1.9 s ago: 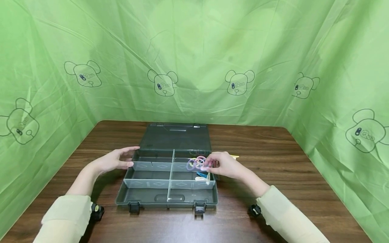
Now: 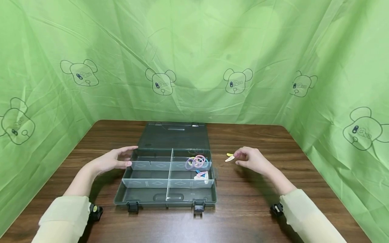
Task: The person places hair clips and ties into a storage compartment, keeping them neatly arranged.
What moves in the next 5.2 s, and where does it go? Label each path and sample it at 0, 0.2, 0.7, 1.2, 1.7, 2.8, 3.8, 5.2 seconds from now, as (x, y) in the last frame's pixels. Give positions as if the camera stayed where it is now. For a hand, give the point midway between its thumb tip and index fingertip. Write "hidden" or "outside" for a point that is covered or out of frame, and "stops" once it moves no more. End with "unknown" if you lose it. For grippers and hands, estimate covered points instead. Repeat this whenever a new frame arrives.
white hair clip: (230, 159) (230, 159) (230, 159) (230, 159) (230, 159) (229, 155) (206, 163) (193, 176)
right hand: (235, 161) (235, 160) (233, 158) (233, 160) (234, 160) (235, 156) (211, 164) (208, 168)

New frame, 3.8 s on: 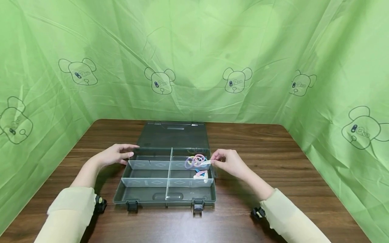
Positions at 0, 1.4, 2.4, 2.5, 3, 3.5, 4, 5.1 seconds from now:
white hair clip: (205, 163) (192, 175) stops
right hand: (211, 163) (208, 167) (228, 155) (230, 154) (233, 153) (234, 154) (234, 155) (237, 157)

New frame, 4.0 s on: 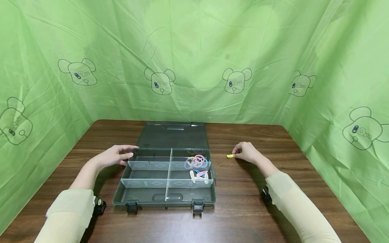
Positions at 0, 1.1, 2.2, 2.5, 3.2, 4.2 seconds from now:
yellow hair clip: (231, 156) (232, 157) (228, 153) (223, 154) (203, 164) (204, 177)
right hand: (234, 156) (237, 157) (233, 154) (227, 155) (207, 165) (204, 169)

